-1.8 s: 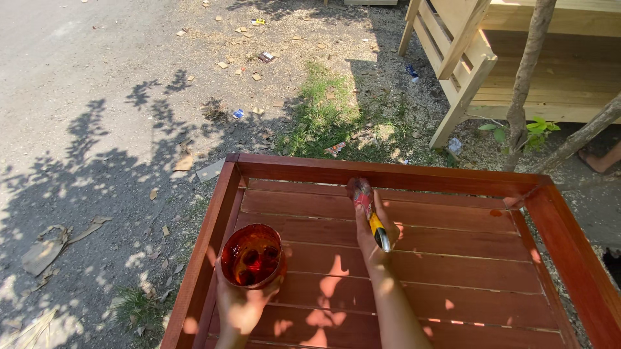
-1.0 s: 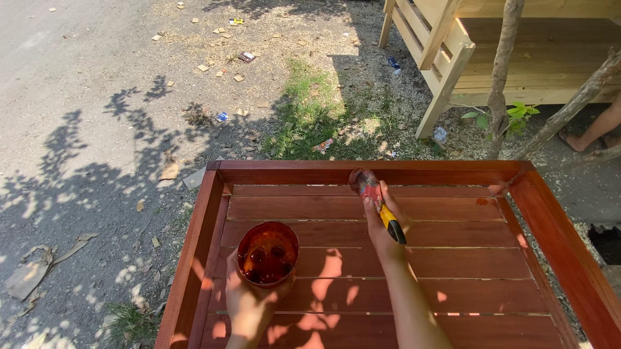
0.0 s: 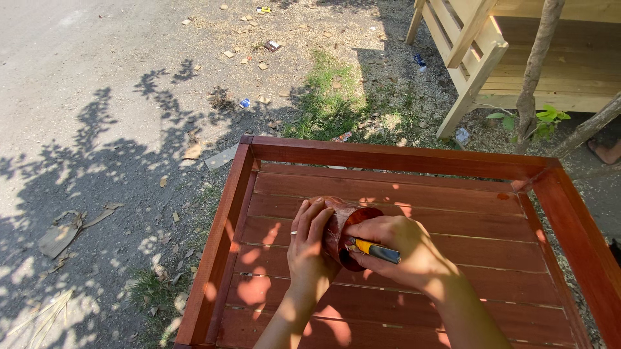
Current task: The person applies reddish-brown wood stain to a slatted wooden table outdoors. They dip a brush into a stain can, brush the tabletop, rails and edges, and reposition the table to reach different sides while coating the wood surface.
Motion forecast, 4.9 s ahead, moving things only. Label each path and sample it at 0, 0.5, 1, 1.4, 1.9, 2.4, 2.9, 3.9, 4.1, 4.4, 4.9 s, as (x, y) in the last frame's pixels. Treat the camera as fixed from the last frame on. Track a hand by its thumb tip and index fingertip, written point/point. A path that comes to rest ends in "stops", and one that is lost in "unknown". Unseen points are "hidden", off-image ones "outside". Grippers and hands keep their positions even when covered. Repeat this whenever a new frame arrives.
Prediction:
paintbrush with yellow and black handle: (357, 246) (355, 256) (379, 242) (444, 203) (346, 187) (492, 209) (374, 195) (346, 194) (441, 195) (506, 202) (446, 189)
red-stained plastic cup of wood stain: (344, 233) (334, 232) (343, 223) (323, 223) (282, 225) (309, 221) (291, 224) (277, 226) (299, 221) (340, 221) (319, 228)
left hand: (342, 241)/(329, 207) (333, 238)/(324, 212) (356, 249)/(319, 202) (330, 246)/(301, 206) (297, 251)/(259, 215) (322, 247)/(290, 207) (311, 249)/(301, 234) (299, 249)/(258, 218) (319, 244)/(292, 214) (357, 242)/(323, 206) (339, 248)/(302, 215)
right hand: (356, 261)/(347, 235) (358, 267)/(343, 244) (369, 253)/(361, 226) (443, 199)/(456, 191) (336, 183)/(341, 176) (484, 197)/(515, 190) (373, 186)/(388, 169) (334, 190)/(346, 170) (431, 191)/(447, 174) (496, 193)/(519, 180) (438, 182)/(461, 172)

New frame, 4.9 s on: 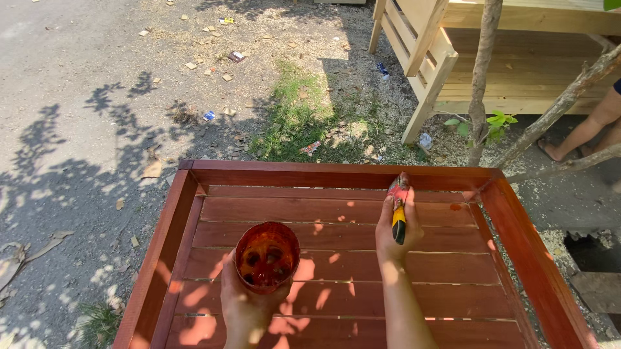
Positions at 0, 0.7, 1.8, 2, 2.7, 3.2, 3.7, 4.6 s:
paintbrush with yellow and black handle: (399, 206) (248, 204) (332, 208) (266, 199) (219, 186) (217, 178) (225, 184) (264, 193)
red-stained plastic cup of wood stain: (267, 258) (215, 272) (229, 254) (221, 257) (212, 234) (202, 233) (202, 233) (210, 233)
left hand: (289, 278)/(247, 245) (242, 291)/(195, 267) (257, 266)/(215, 248) (244, 272)/(193, 253) (243, 253)/(190, 229) (201, 253)/(152, 234) (185, 256)/(145, 237) (237, 256)/(162, 233)
right hand: (391, 198)/(412, 187) (242, 199)/(249, 175) (323, 205)/(325, 182) (259, 199)/(258, 175) (207, 185)/(208, 161) (206, 181)/(205, 156) (213, 187)/(209, 161) (257, 191)/(250, 170)

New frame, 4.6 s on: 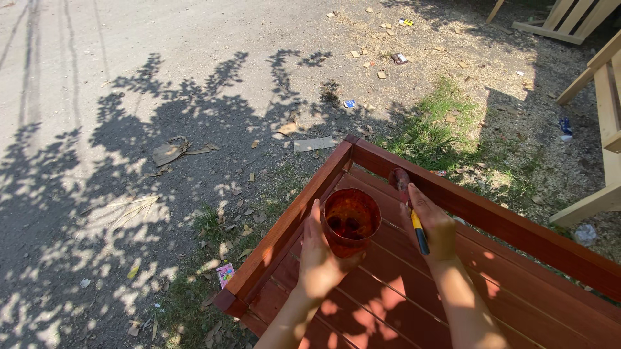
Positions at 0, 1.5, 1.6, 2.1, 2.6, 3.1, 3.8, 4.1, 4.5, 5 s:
paintbrush with yellow and black handle: (411, 210) outside outside outside outside outside (373, 207) (366, 208) (374, 191) (367, 212)
red-stained plastic cup of wood stain: (350, 221) (501, 306) (507, 309) (525, 325) (517, 315) (502, 302) (510, 293) stops
left hand: (363, 256)/(314, 200) (513, 348)/(488, 275) outside/(493, 279) outside/(510, 287) outside/(506, 282) outside/(496, 269) (297, 271)/(291, 246) (293, 255)/(284, 224) (290, 246)/(277, 214) (294, 247)/(282, 215)
right hand: (403, 205)/(411, 182) outside outside outside/(559, 329) outside/(555, 335) (611, 342)/(616, 311) (368, 198)/(375, 189) (352, 195)/(364, 186) (359, 180)/(374, 168) (349, 207)/(360, 189)

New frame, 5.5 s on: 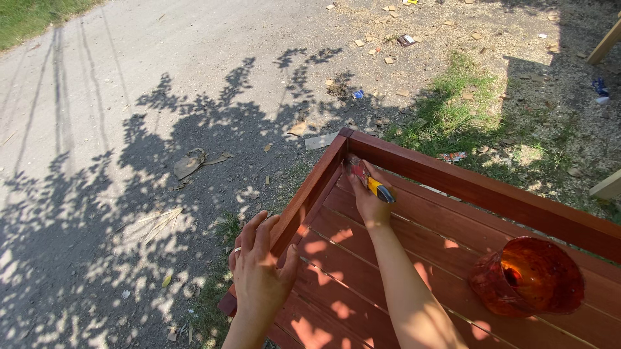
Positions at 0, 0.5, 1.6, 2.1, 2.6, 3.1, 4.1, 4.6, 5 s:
paintbrush with yellow and black handle: (367, 179) (357, 176) (370, 171) (318, 273) (347, 216) (300, 322) (310, 314) (309, 271) (316, 308)
left hand: (290, 249)/(275, 216) (291, 249)/(275, 216) (256, 268)/(239, 243) (235, 290)/(231, 283) (236, 305)/(227, 288) (236, 298)/(232, 285) (212, 303)/(222, 289) (209, 307)/(217, 291) (209, 305)/(217, 288)
right hand: (352, 171)/(361, 154) (345, 170)/(356, 152) (351, 163)/(360, 146) (296, 268)/(305, 243) (327, 209)/(337, 190) (281, 326)/(282, 298) (282, 328)/(282, 296) (290, 293)/(288, 260) (293, 305)/(308, 282)

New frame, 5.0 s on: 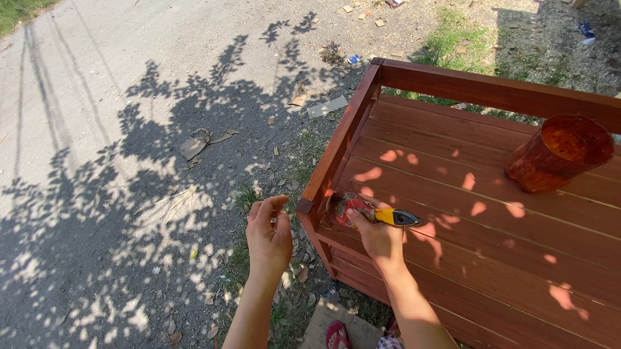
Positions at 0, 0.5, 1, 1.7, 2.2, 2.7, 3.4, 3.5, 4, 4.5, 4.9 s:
paintbrush with yellow and black handle: (370, 213) (355, 231) (358, 233) (358, 225) (369, 213) (352, 236) (308, 262) (306, 263) (313, 249) (307, 253) (323, 245)
left hand: (281, 212)/(284, 200) (286, 216)/(289, 202) (284, 214)/(285, 200) (284, 213)/(286, 200) (283, 212)/(284, 199) (277, 210)/(278, 197) (245, 220)/(247, 208) (243, 222)/(244, 210) (254, 224)/(255, 212) (255, 219)/(256, 207) (260, 217)/(262, 205)
right hand: (349, 213)/(358, 194) (340, 221)/(346, 203) (339, 223)/(348, 204) (339, 224)/(355, 218) (349, 207)/(362, 199) (335, 229)/(349, 224) (306, 251)/(291, 245) (306, 250)/(293, 246) (307, 246)/(297, 236) (305, 243)/(295, 233) (306, 239)/(305, 228)

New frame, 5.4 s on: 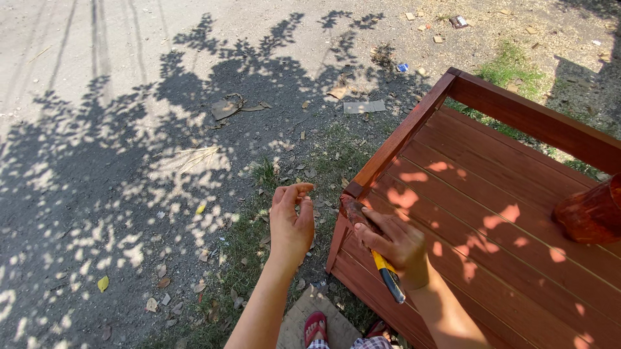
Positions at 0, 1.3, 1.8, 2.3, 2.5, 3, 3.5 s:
paintbrush with yellow and black handle: (374, 248) (428, 246) (413, 245) (391, 225) (469, 292) outside outside
left hand: (305, 200)/(309, 188) (327, 203)/(330, 193) (338, 221)/(342, 210) (358, 260)/(360, 247) (392, 270)/(397, 254) (452, 269)/(457, 262) (452, 289)/(463, 282)
right hand: (362, 243)/(356, 228) (407, 234)/(420, 219) (398, 239)/(413, 227) (380, 221)/(392, 211) (451, 284)/(467, 269) outside outside/(453, 341)

